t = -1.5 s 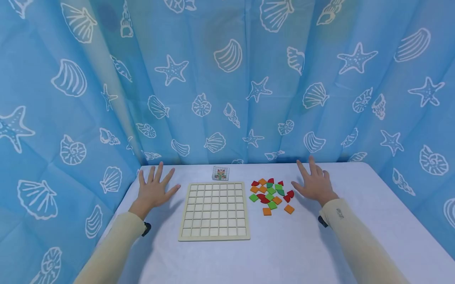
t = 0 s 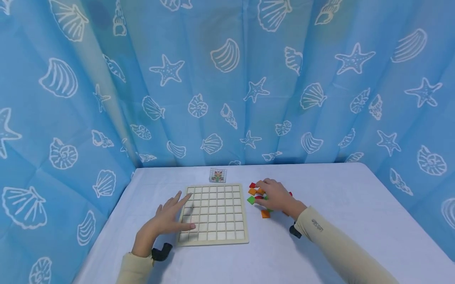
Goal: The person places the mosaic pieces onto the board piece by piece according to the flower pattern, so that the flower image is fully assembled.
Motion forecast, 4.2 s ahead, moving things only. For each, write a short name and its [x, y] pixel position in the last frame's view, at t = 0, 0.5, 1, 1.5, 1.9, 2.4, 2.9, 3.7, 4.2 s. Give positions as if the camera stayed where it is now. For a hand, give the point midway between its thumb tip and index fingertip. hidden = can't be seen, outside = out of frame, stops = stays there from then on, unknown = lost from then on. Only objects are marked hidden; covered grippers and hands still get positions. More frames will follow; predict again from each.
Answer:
red quarter-circle mosaic piece: [259, 198] [259, 198] [258, 197] [258, 195] [255, 188] [248, 190] [243, 190] [239, 194] [237, 194]
left hand: [198, 206] [198, 219] [197, 220] unknown
right hand: [257, 192] [259, 197] [258, 197] [258, 196] [255, 189] [249, 190] [243, 189] [239, 189] [238, 190]

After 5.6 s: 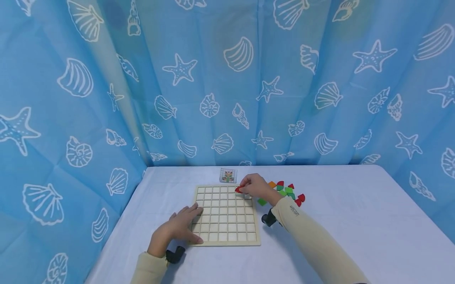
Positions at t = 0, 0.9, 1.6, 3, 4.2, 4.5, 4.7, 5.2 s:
red quarter-circle mosaic piece: [239, 189] [232, 191] [231, 194] stops

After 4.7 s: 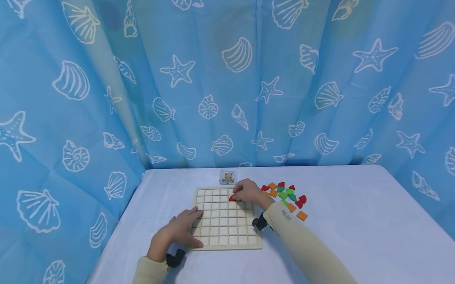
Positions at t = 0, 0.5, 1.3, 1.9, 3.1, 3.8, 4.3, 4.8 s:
right hand: [236, 194] [240, 187] [268, 181] [286, 177] [295, 184] stops

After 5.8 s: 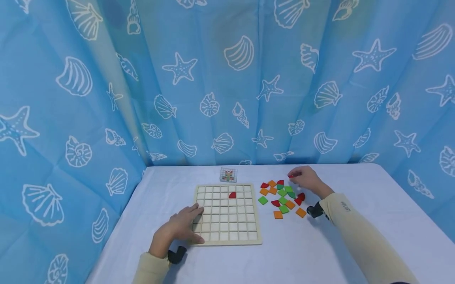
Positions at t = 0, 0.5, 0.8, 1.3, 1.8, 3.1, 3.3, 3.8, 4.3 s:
red triangle mosaic piece: [291, 175] [274, 169] [262, 169] [244, 178] [230, 187] [225, 195] stops
right hand: [290, 176] [273, 170] [262, 171] [245, 177] [232, 186] [227, 192] stops

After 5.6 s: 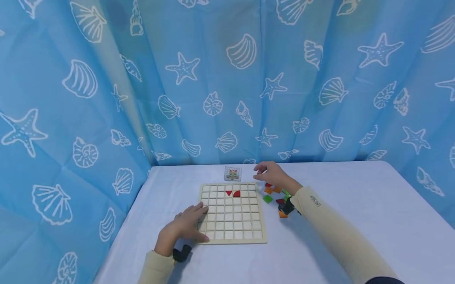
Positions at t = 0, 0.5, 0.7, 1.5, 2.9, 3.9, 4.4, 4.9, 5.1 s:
red quarter-circle mosaic piece: [285, 181] [285, 181] [285, 181] [285, 181] [284, 180] [283, 172] [267, 174] [258, 176] [253, 179]
right hand: [256, 172] [275, 169] [281, 167] [297, 172] [285, 178] [282, 173] [268, 173] [258, 178] [253, 178]

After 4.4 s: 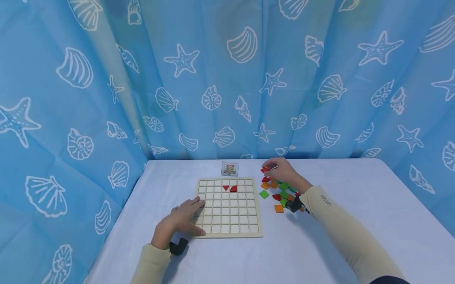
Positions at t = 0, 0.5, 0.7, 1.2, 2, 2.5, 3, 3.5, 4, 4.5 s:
red quarter-circle mosaic piece: [264, 170] [255, 172] [250, 175] [238, 176] [221, 185] [218, 187] stops
right hand: [265, 169] [255, 173] [251, 174] [239, 176] [224, 181] [221, 183] [220, 186] [221, 186] [228, 179] [230, 183]

